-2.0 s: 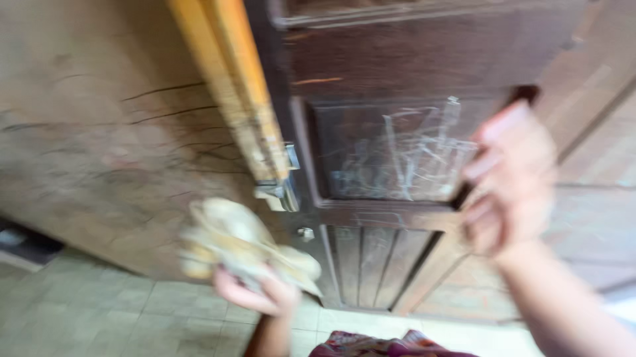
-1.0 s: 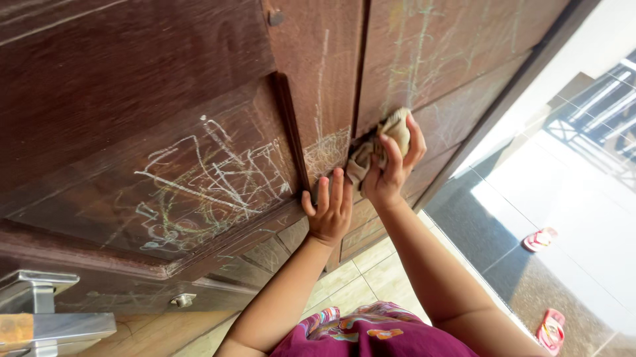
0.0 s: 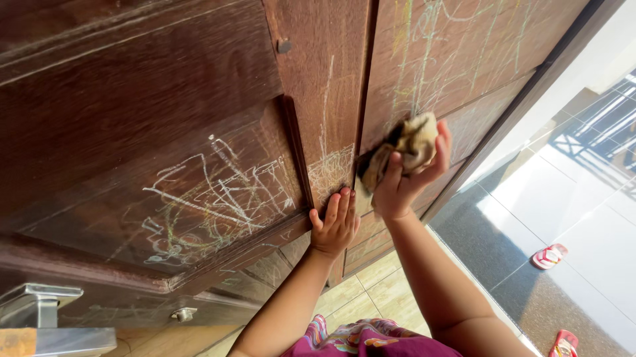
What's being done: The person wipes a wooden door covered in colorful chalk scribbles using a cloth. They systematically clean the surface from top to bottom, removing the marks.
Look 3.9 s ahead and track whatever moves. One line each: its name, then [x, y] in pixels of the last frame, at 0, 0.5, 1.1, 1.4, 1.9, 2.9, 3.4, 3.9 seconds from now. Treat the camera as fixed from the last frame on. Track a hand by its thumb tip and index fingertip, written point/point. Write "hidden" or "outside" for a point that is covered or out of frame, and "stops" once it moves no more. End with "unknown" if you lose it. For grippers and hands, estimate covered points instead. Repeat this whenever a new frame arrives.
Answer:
beige cleaning cloth: [405, 149] [403, 175] [456, 135] [456, 125] [435, 179] [471, 134] [485, 115] [542, 101]
left hand: [354, 210]/[351, 189] [372, 204]/[376, 187] [391, 190]/[395, 167] [397, 185]/[396, 162] [393, 181]/[398, 156] [391, 180]/[394, 159] stops
right hand: [398, 148]/[436, 137] [397, 174]/[415, 168] [457, 137]/[480, 126] [437, 120]/[472, 118] [429, 181]/[441, 170] [464, 132]/[491, 124] [478, 113]/[499, 111] [540, 104]/[577, 86]

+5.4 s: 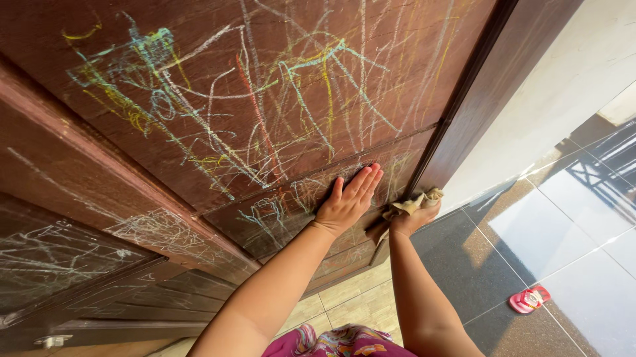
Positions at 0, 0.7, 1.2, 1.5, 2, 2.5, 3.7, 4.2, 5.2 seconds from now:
beige cleaning cloth: [412, 205] [465, 130] [434, 173] [392, 179] [229, 251] [233, 285] [176, 271] [221, 270] [190, 274]
left hand: [368, 190]/[380, 169] [371, 191]/[380, 169] [368, 193]/[377, 166] [344, 237]/[355, 217] [215, 315]/[206, 298] [247, 325]/[229, 305] [202, 279]/[165, 280] [237, 265]/[228, 268] [217, 276]/[209, 276]
right hand: [422, 194]/[433, 191] [462, 135]/[487, 123] [433, 174]/[454, 166] [383, 175]/[408, 161] [213, 259]/[194, 247] [247, 295]/[240, 274] [236, 233]/[236, 211] [240, 229]/[242, 208] [242, 231]/[244, 206]

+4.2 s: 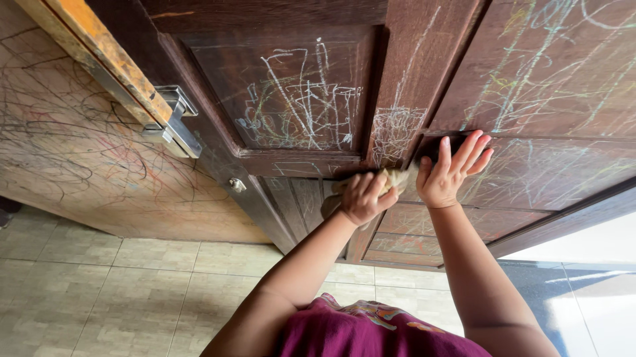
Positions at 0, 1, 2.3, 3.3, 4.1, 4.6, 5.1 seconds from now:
beige cleaning cloth: [383, 184] [378, 170] [320, 173] [244, 187] [240, 184] [235, 167] [232, 152]
left hand: [396, 187]/[393, 185] [397, 183]/[398, 178] [322, 178]/[319, 175] [236, 177]/[221, 172] [231, 180]/[213, 174] [226, 159]/[208, 159] [220, 149]/[186, 155]
right hand: [428, 156]/[447, 137] [430, 159]/[449, 137] [356, 169]/[363, 149] [354, 162]/[359, 141] [353, 163]/[358, 142] [352, 163]/[356, 143] [348, 166]/[350, 145]

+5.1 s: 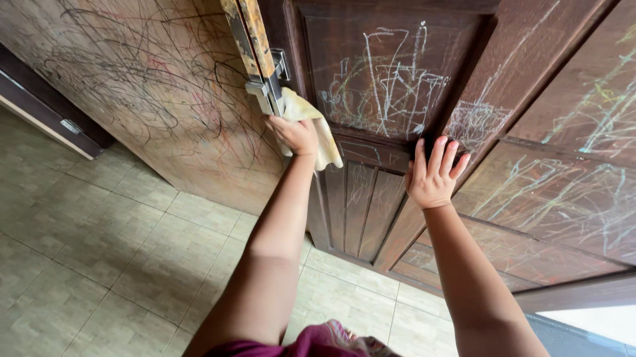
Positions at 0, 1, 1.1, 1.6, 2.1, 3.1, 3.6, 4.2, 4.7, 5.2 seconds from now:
beige cleaning cloth: [306, 121] [315, 139] [317, 142] [354, 196] [318, 151] [297, 144] [311, 192] [300, 150] [330, 199] [333, 194]
left hand: [297, 115]/[268, 112] [303, 123]/[291, 117] [303, 118]/[297, 113] [353, 179]/[351, 177] [313, 137]/[303, 135] [287, 134]/[276, 131] [306, 181]/[297, 177] [297, 139]/[297, 134] [337, 199]/[329, 188] unknown
right hand: [412, 161]/[422, 140] [400, 189]/[425, 178] [397, 190]/[422, 179] [408, 183]/[430, 174] [411, 184]/[429, 178] [415, 187]/[423, 183] [421, 189]/[427, 186] [417, 185]/[422, 180] [418, 188]/[424, 185] [423, 188]/[426, 186]

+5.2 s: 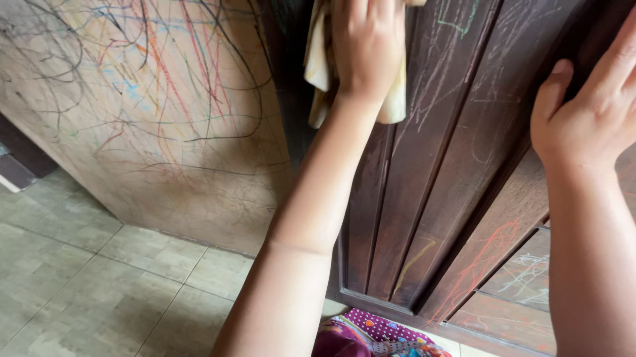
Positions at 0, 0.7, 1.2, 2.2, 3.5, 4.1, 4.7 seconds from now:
beige cleaning cloth: [373, 141] [391, 110] [398, 33] hidden [518, 65] [554, 148] [618, 179]
right hand: [582, 90]/outside [584, 76]/outside [584, 78]/outside [579, 63]/outside outside [521, 208]/[552, 193] [536, 186]/[578, 189]

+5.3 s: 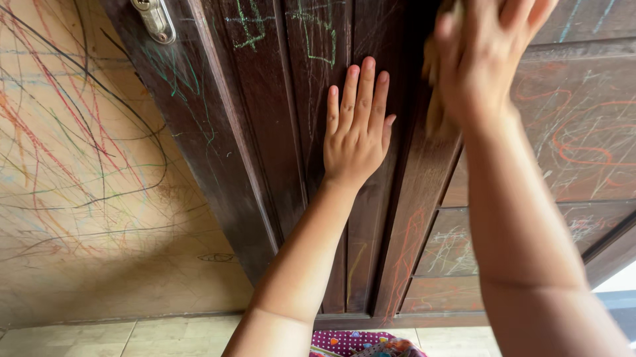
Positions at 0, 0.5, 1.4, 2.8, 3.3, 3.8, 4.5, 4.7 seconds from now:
beige cleaning cloth: [444, 64] [460, 59] [481, 80] [520, 74] [466, 198] [523, 98] [522, 194] [519, 197]
left hand: [391, 111]/[382, 71] [397, 121]/[382, 77] [438, 160]/[434, 118] [429, 147]/[441, 117] [437, 150]/[443, 120] [440, 147]/[445, 118] [432, 151]/[454, 125] [432, 148]/[455, 122]
right hand: [448, 31]/outside [425, 103]/[441, 72] [506, 35]/[518, 17] [488, 98]/[503, 74] [437, 197]/[452, 198] [487, 103]/[510, 93] [503, 189]/[510, 192] [500, 183]/[510, 186]

